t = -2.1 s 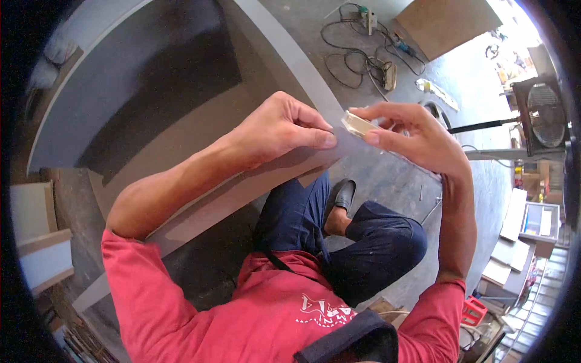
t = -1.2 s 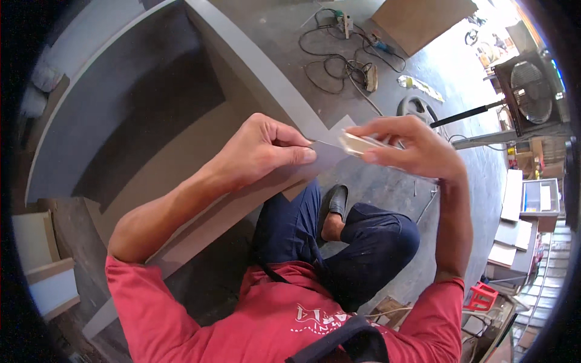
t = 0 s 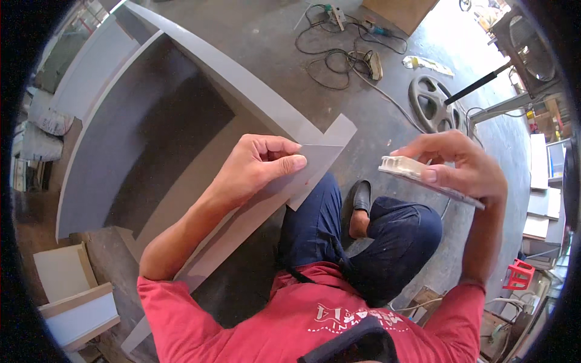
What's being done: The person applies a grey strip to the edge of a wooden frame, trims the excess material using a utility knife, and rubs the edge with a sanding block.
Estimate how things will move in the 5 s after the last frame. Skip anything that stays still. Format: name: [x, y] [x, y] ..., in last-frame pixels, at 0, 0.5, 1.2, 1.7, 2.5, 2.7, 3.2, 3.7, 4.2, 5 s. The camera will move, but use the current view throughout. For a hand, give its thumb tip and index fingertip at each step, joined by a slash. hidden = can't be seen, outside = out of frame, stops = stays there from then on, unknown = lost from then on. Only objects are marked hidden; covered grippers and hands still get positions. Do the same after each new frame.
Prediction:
white sanding block with reddish sandpaper: [422, 177] [422, 178] [349, 122] [321, 148] [343, 146] [349, 152] [325, 145] [387, 139] [363, 155] [340, 158]
long grey edging strip: [231, 232] [250, 213] [228, 243] [224, 246] [230, 240] [232, 236] [235, 236] [231, 239] [229, 239] [226, 244]
left hand: [303, 161]/[306, 160] [324, 128]/[323, 135] [301, 172]/[308, 162] [302, 173]/[307, 167] [301, 172]/[308, 162] [301, 171]/[308, 164] [298, 169]/[303, 163] [300, 170]/[305, 164] [301, 171]/[305, 165] [304, 170]/[312, 159]
right hand: [421, 176]/[398, 162] [450, 142]/[406, 138] [353, 135]/[339, 105] [308, 147]/[311, 127] [328, 153]/[322, 129] [337, 157]/[333, 134] [318, 154]/[315, 131] [378, 149]/[365, 126] [351, 135]/[329, 137] [350, 163]/[332, 138]

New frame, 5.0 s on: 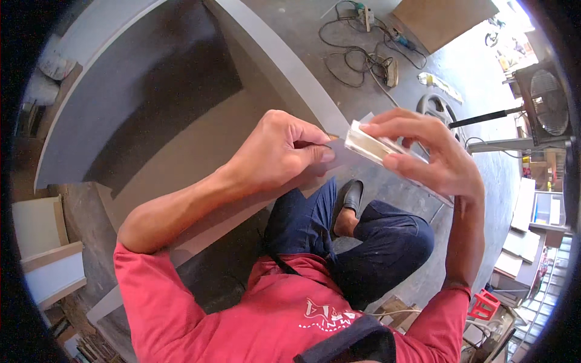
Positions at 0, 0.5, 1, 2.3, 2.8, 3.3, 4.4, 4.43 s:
white sanding block with reddish sandpaper: [383, 152] [374, 146] [402, 142] [376, 278] stops
long grey edging strip: [222, 222] [230, 216] [237, 211] [310, 162] [279, 170] [288, 167] [303, 164] [303, 165]
short grey strip offcut: [310, 186] [310, 186] [310, 186] [310, 186] [349, 145] [376, 159] [373, 153] [373, 153]
left hand: [322, 156]/[331, 147] [321, 154]/[325, 148] [322, 151]/[329, 148] [366, 88]/[377, 80] [298, 176]/[301, 131] [303, 180]/[300, 137] [309, 164]/[311, 139] [308, 162]/[311, 139]
right hand: [379, 160]/[362, 131] [382, 160]/[365, 128] [389, 150]/[393, 122] [396, 229]/[398, 222] [385, 123]/[377, 117] [363, 147]/[362, 133] [352, 149]/[352, 136] [352, 149]/[352, 137]

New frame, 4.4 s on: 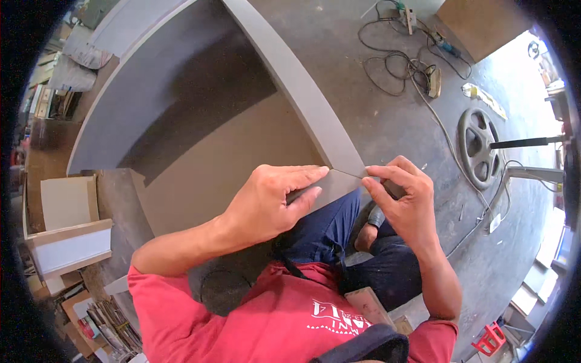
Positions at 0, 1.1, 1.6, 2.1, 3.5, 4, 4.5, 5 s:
long grey edging strip: [313, 194] [275, 221] [276, 223] [260, 221] [273, 210] [240, 231] [247, 227] [265, 218]
short grey strip offcut: [391, 188] [393, 186] [393, 187] [391, 186] [383, 191] [412, 220] [401, 239] [392, 220]
left hand: [316, 195]/[323, 169] [319, 188]/[330, 170] [320, 189]/[327, 167] [327, 175]/[327, 170] [272, 230]/[272, 196] [230, 246]/[219, 226] [231, 247]/[219, 228] [259, 237]/[252, 207]
right hand: [367, 183]/[370, 169] [369, 176]/[373, 174] [369, 178]/[374, 176] [367, 178]/[374, 176] [362, 197]/[375, 173] [330, 201]/[312, 175] [321, 210]/[304, 183] [339, 201]/[330, 172]

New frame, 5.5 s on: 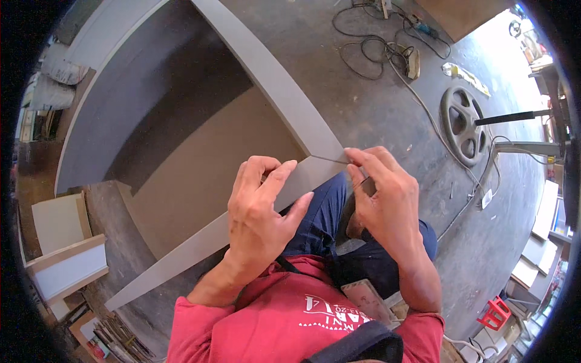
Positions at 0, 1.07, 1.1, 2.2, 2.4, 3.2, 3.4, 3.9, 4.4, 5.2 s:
white sanding block with reddish sandpaper: [368, 301] [368, 301] [368, 301] [368, 301] [368, 301] [368, 301] [368, 301] [368, 301] [433, 186] [377, 182]
short grey strip offcut: [367, 185] [366, 178] [366, 178] [377, 170] [375, 174] [378, 177] [429, 177] [458, 127] hidden hidden
left hand: [300, 196]/[292, 165] [301, 197]/[310, 165] [301, 197]/[310, 165] [303, 192]/[318, 152] [301, 194]/[319, 158] [315, 149]/[325, 130] [311, 131]/[326, 112] [230, 197]/[217, 172] [267, 249]/[225, 271] [327, 212]/[274, 196]
right hand: [355, 167]/[357, 151] [345, 163]/[352, 159] [345, 163]/[352, 159] [356, 159]/[349, 148] [354, 167]/[345, 151] [355, 175]/[355, 147] [402, 163]/[403, 140] [424, 123]/[422, 105] [438, 189]/[436, 170] [395, 170]/[394, 163]

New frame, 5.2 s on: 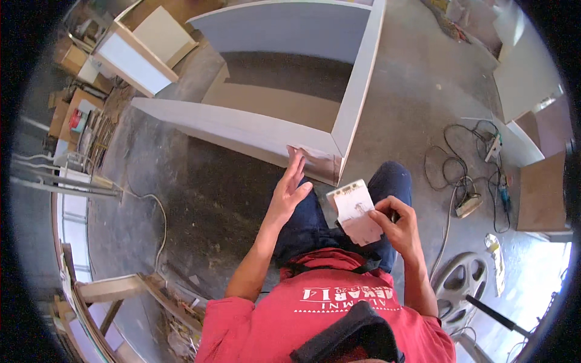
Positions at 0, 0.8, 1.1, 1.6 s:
white sanding block with reddish sandpaper: [355, 212] [293, 209] [301, 226] [344, 199]
left hand: [310, 184]/[297, 150] [281, 195]/[283, 182] [293, 210]/[292, 195] [345, 197]/[341, 184]
right hand: [371, 214]/[376, 212] [420, 166]/[420, 170] [408, 163]/[409, 162] [346, 209]/[349, 178]

